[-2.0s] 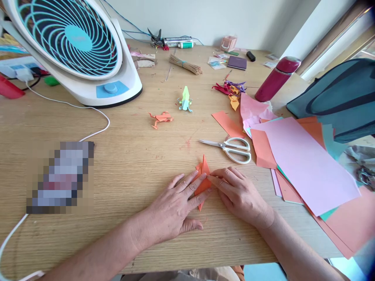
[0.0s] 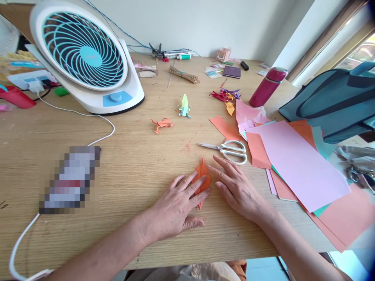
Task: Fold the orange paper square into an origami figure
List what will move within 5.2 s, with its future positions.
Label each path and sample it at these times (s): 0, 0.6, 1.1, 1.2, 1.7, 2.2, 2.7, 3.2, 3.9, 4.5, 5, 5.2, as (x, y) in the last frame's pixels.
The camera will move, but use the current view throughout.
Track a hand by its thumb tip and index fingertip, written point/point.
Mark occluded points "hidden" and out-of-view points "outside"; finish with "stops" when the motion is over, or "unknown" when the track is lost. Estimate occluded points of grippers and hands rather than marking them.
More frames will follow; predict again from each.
left hand: (206, 226)/(210, 193) (205, 224)/(211, 191) (206, 226)/(211, 189) (207, 226)/(211, 186) (211, 211)/(213, 176) (207, 183)/(206, 171) (207, 189)/(205, 170) (185, 183)/(203, 177) (196, 185)/(201, 185) (195, 183)/(196, 185) (194, 181)/(190, 180) (194, 181)/(195, 183)
right hand: (216, 183)/(207, 168) (218, 193)/(207, 177) (217, 194)/(206, 180) (217, 194)/(206, 178) (216, 195)/(205, 178) (216, 195)/(205, 178) (217, 194)/(204, 181) (217, 195)/(205, 179) (217, 198)/(202, 185) (210, 188)/(205, 190) (211, 189)/(206, 188) (211, 188)/(204, 185)

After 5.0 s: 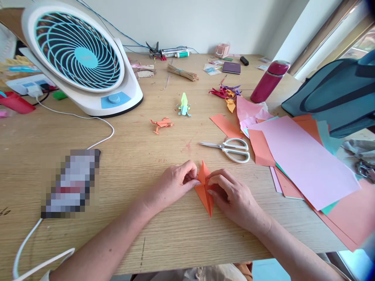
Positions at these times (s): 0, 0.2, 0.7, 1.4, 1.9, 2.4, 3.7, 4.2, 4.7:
left hand: (196, 182)/(193, 180) (196, 181)/(197, 183) (194, 188)/(206, 181) (185, 190)/(204, 180) (198, 209)/(204, 180) (200, 209)/(203, 176) (196, 229)/(206, 198) (197, 234)/(205, 192) (200, 232)/(202, 192)
right hand: (214, 189)/(209, 188) (214, 188)/(207, 185) (216, 186)/(210, 186) (216, 184)/(211, 187) (214, 187)/(206, 187) (214, 189)/(202, 180) (215, 190)/(201, 179) (214, 191)/(199, 181) (211, 188)/(199, 176)

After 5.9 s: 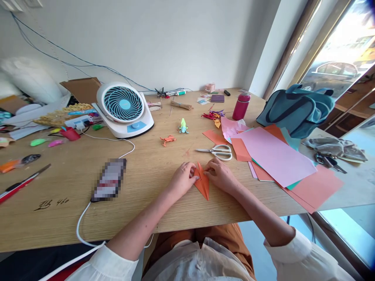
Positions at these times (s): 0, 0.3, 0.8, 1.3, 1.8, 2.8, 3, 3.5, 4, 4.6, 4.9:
orange diamond-shaped folded paper: (202, 181) (206, 180) (208, 168) (204, 173) (207, 167) (200, 163) (198, 163) (201, 178) (203, 167) (204, 171) (204, 170)
left hand: (196, 177)/(196, 170) (199, 177)/(198, 172) (210, 158)/(205, 153) (208, 162)/(205, 163) (208, 157)/(202, 161) (200, 154)/(198, 156) (197, 152)/(195, 154) (209, 169)/(203, 167) (208, 162)/(203, 166) stops
right hand: (206, 173)/(206, 173) (207, 170)/(207, 171) (211, 160)/(211, 157) (204, 166)/(205, 161) (201, 171)/(205, 179) (201, 176)/(202, 183) (202, 181)/(205, 189) (202, 171)/(208, 175) (206, 164)/(208, 167) (208, 163)/(212, 167) (208, 162)/(212, 166)

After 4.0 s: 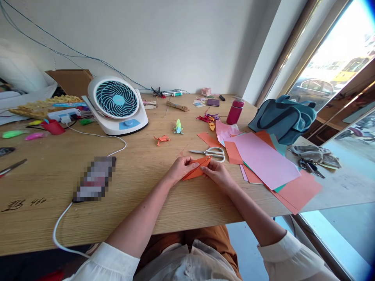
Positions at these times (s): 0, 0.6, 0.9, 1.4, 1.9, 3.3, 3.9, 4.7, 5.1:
orange diamond-shaped folded paper: (197, 169) (197, 172) (198, 172) (197, 168) (198, 170) (193, 181) stops
left hand: (202, 164)/(197, 167) (201, 163)/(198, 170) (201, 163)/(197, 169) (202, 169)/(196, 172) (202, 175)/(199, 174) (195, 188)/(197, 189) (193, 190)/(196, 190) stops
right hand: (200, 166)/(202, 168) (202, 164)/(205, 168) (203, 164)/(205, 168) (202, 164)/(206, 167) (202, 164)/(205, 168) (207, 190)/(198, 188) (206, 190)/(201, 193) (203, 191)/(198, 192) (203, 190)/(198, 193)

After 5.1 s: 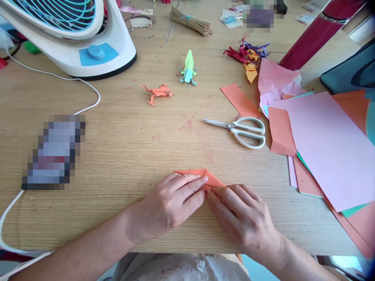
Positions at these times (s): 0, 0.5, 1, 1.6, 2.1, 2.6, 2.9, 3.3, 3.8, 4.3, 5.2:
left hand: (199, 198)/(206, 193) (201, 200)/(205, 195) (199, 198)/(204, 195) (202, 196)/(208, 194) (202, 195)/(207, 194) (201, 189)/(206, 189) (203, 184)/(204, 190) (200, 182)/(204, 190) (201, 181)/(203, 189) (199, 181)/(197, 185) (198, 207)/(216, 193)
right hand: (219, 203)/(209, 199) (220, 205)/(212, 202) (225, 206)/(217, 202) (224, 201)/(215, 196) (231, 204)/(223, 200) (231, 194)/(227, 198) (221, 193)/(222, 196) (219, 188)/(220, 196) (217, 186)/(223, 196) (217, 187)/(224, 196) (241, 197)/(235, 199)

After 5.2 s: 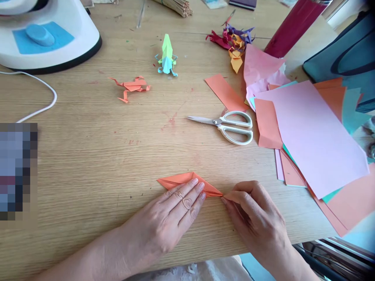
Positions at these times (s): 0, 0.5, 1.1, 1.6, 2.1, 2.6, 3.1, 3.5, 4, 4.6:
left hand: (187, 217)/(205, 198) (188, 217)/(205, 195) (200, 221)/(209, 194) (204, 232)/(207, 194) (203, 234)/(209, 194) (203, 231)/(208, 195) (204, 234)/(208, 196) (204, 234)/(209, 195) (209, 239)/(213, 195) (212, 241)/(213, 195)
right hand: (231, 199)/(225, 202) (217, 194)/(216, 202) (227, 194)/(226, 202) (236, 193)/(237, 201) (229, 221)/(213, 199) (228, 220)/(214, 196) (228, 220)/(217, 196) (233, 216)/(223, 193) (229, 219)/(216, 198) (229, 216)/(218, 196)

